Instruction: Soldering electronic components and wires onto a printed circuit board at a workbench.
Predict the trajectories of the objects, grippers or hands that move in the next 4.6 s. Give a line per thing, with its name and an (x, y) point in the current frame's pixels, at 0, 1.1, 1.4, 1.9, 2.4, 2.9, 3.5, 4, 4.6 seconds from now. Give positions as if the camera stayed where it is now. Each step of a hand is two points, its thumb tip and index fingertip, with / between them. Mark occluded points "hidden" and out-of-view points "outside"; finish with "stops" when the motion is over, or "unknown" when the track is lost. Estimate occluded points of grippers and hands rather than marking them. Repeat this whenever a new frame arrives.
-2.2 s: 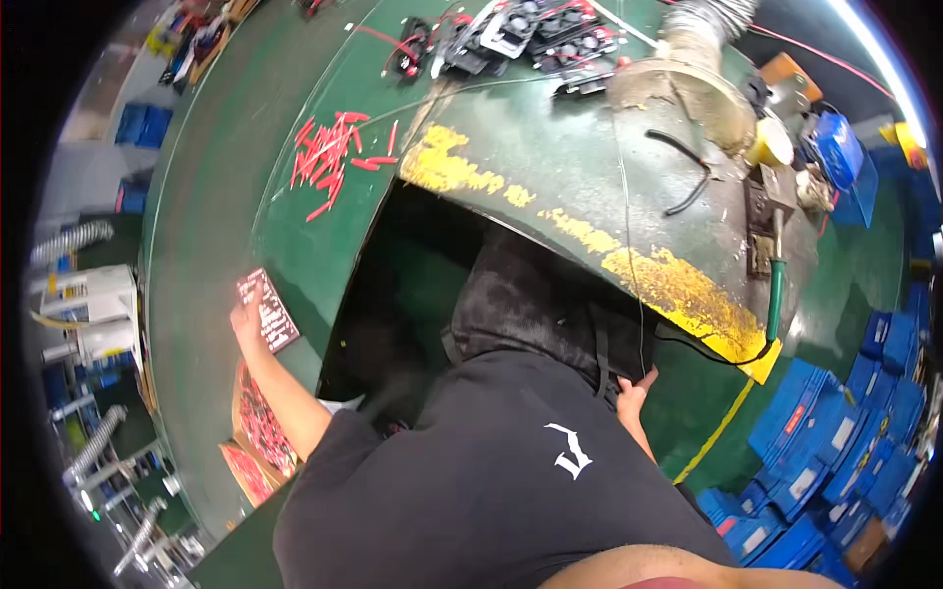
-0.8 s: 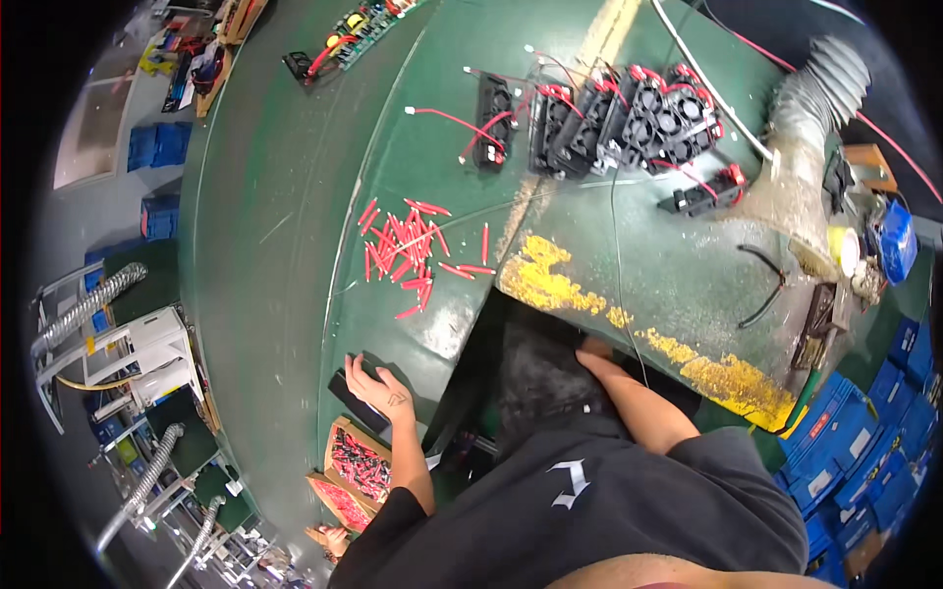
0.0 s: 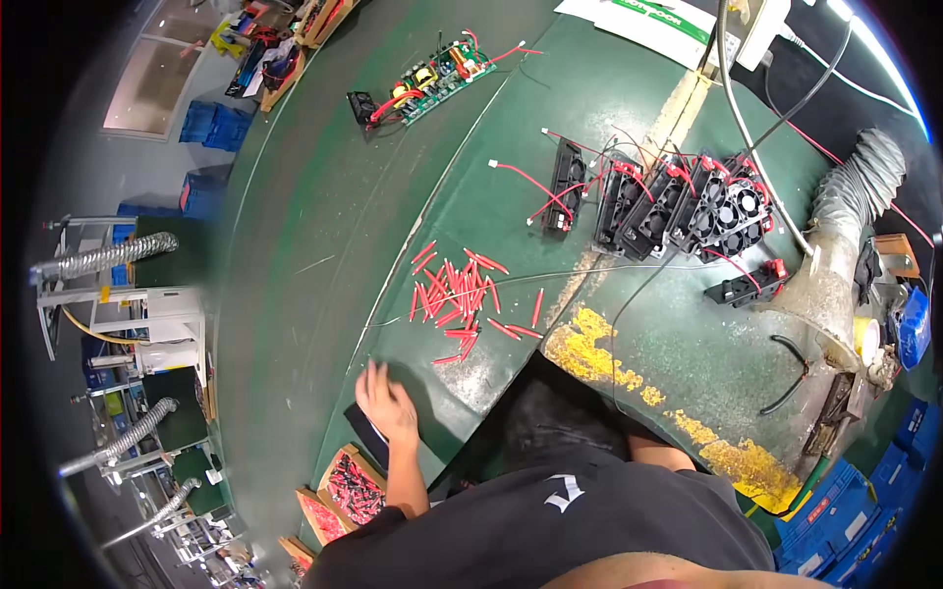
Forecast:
green circuit board with wired fan panel: (435, 80) (388, 116) (323, 202) (655, 527) (722, 416) (722, 416) (734, 449) (734, 449) (720, 434)
left hand: (391, 385)/(382, 364) (340, 93)/(347, 102) (230, 132)/(241, 123) (656, 532)/(680, 504) (744, 337)/(733, 325) outside outside (731, 364)/(738, 335) (729, 341)/(733, 336)
right hand: (609, 373)/(613, 355) (588, 474)/(603, 450) (618, 505)/(639, 480) (642, 520)/(671, 494) (719, 457)/(740, 455) (719, 459)/(748, 454) (733, 514)/(752, 504) (730, 484)/(747, 472) (730, 359)/(748, 350)

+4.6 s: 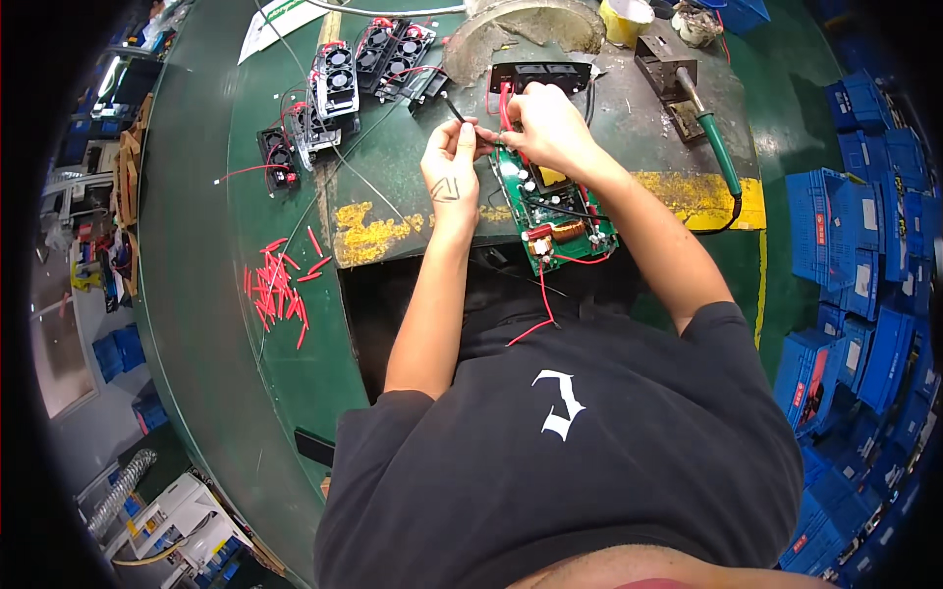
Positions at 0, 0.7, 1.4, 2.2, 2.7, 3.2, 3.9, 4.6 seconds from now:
green-handled soldering iron: (704, 118) (704, 118) (704, 118) (704, 118) (704, 118) (730, 122) (729, 162) (712, 140)
long silver solder wire: (383, 197) (383, 197) (383, 197) (383, 197) (383, 197) (387, 263) (346, 180) (461, 81)
left hand: (465, 123)/(473, 120) (488, 136)/(479, 125) (524, 116)/(508, 108) (499, 130)/(471, 114) (485, 290)/(501, 269) (468, 295)/(472, 286) (488, 149)/(501, 131) (594, 225)/(583, 242)
right hand: (503, 139)/(515, 120) (513, 134)/(524, 125) (538, 120)/(543, 117) (588, 130)/(587, 102) (728, 160)/(731, 123) (767, 154)/(738, 122) (758, 183)/(740, 165) (750, 163)/(725, 151)

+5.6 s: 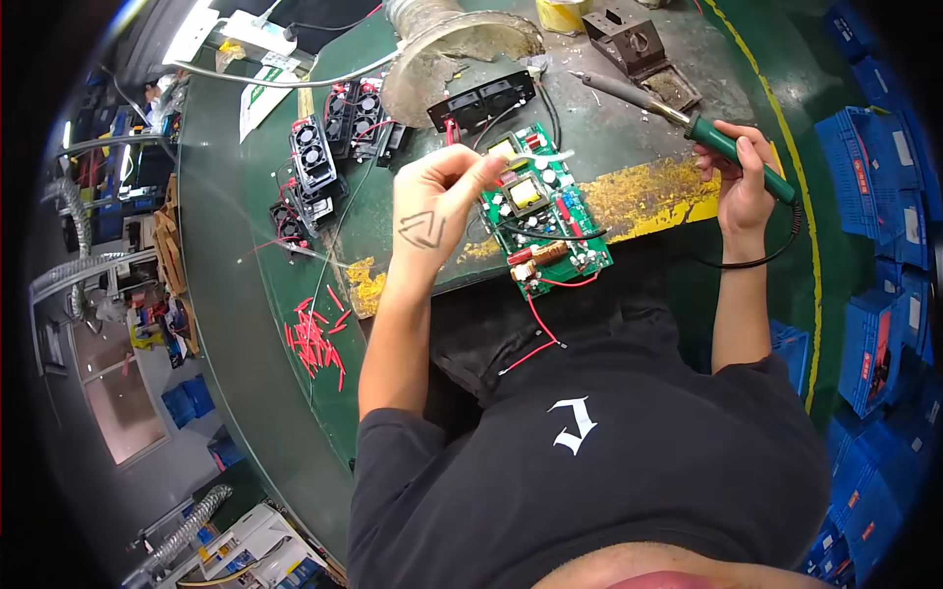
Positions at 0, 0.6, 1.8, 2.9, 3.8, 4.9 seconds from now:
green-handled soldering iron: (695, 130) (651, 137) (640, 128) stops
long silver solder wire: (332, 262) (351, 211) (370, 193) stops
left hand: (505, 158)/(490, 183) (512, 128)/(504, 124) (518, 126)/(508, 130) (518, 125)/(509, 130) (519, 112)/(512, 114) (517, 114)/(511, 115)
right hand: (743, 137)/(715, 122) (694, 147)/(668, 138) (685, 137)/(659, 130) (686, 138)/(660, 129) (696, 133)/(666, 124) (692, 132)/(664, 124)

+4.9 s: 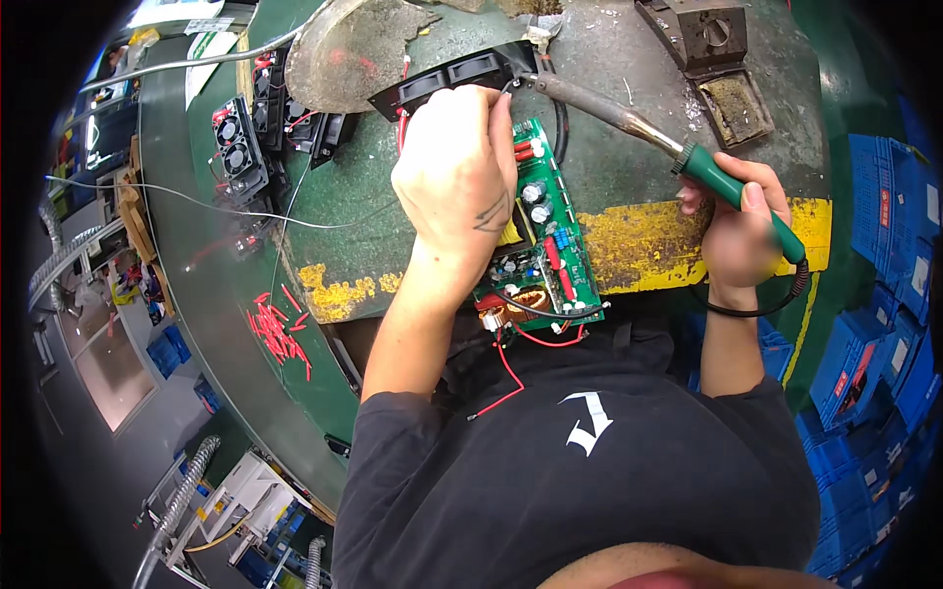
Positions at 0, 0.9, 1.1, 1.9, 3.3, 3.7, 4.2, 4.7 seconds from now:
green-handled soldering iron: (693, 161) (711, 159) (730, 160) (762, 148) (777, 157) stops
long silver solder wire: (302, 222) (302, 248) (279, 261) (273, 271) stops
left hand: (507, 105)/(496, 108) (377, 271)/(390, 256) (339, 255)/(354, 274) (473, 136)/(460, 121) (471, 133)/(463, 117) (477, 137)/(476, 126) (484, 129)/(473, 120) (497, 129)/(478, 126)
right hand: (753, 186)/(716, 152) (774, 187)/(734, 148) (785, 191)/(746, 152) (815, 184)/(781, 136) (828, 204)/(794, 151) stops

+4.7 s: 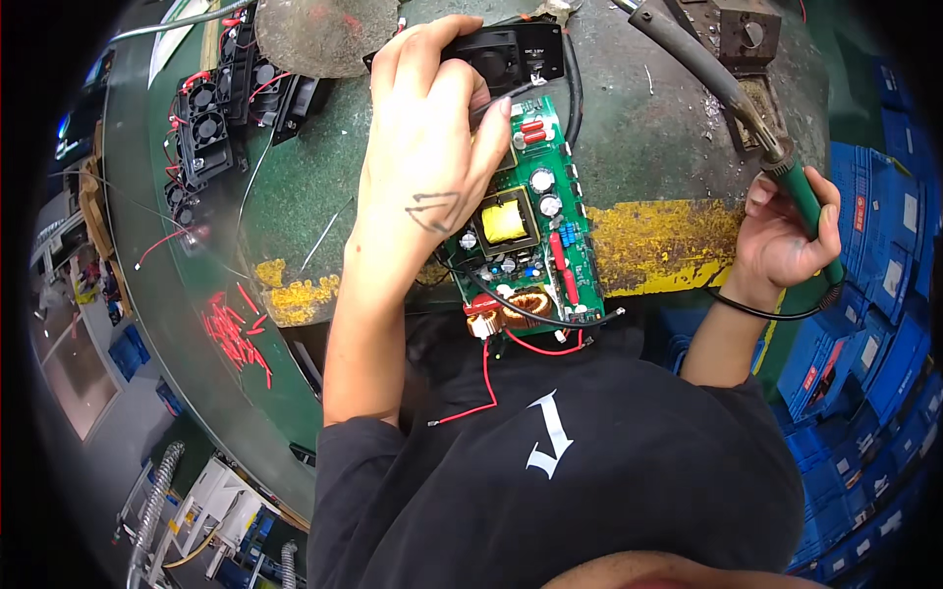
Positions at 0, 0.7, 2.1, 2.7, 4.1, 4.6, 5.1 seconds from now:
green circuit board with wired fan panel: (513, 216) (515, 216) (538, 222) (521, 214) stops
left hand: (502, 104)/(479, 99) (478, 83)/(474, 60) (522, 95)/(521, 83) (477, 72)/(479, 51) (439, 94)/(436, 76) (448, 104)/(451, 82) (479, 107)/(469, 99)

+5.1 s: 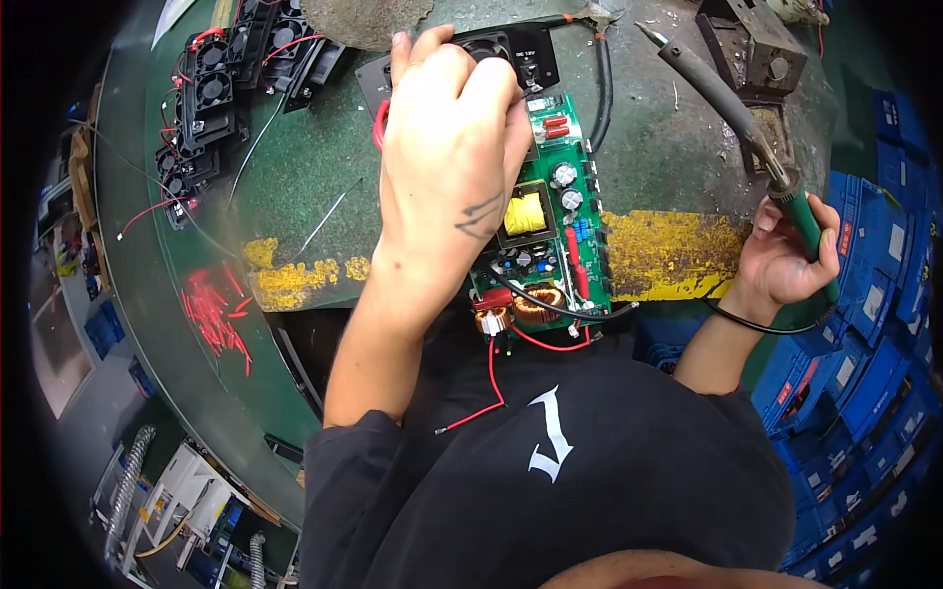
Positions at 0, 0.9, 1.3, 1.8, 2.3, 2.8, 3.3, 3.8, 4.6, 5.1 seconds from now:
green-handled soldering iron: (787, 191) (763, 179) (748, 173) (747, 178) (742, 179) (742, 181) (741, 181) (745, 183) (741, 174) (762, 182)
left hand: (511, 100)/(504, 90) (505, 113)/(503, 99) (501, 108)/(505, 97) (498, 110)/(507, 99) (500, 109)/(506, 94) (516, 108)/(522, 97) (504, 99)/(505, 89) stops
right hand: (832, 241)/(811, 195) (832, 211)/(793, 174) (818, 201)/(776, 164) (819, 211)/(776, 171) (814, 221)/(773, 177) (814, 219)/(773, 180) (814, 220)/(772, 180) (818, 218)/(776, 180) (811, 203)/(771, 171) (827, 220)/(790, 183)

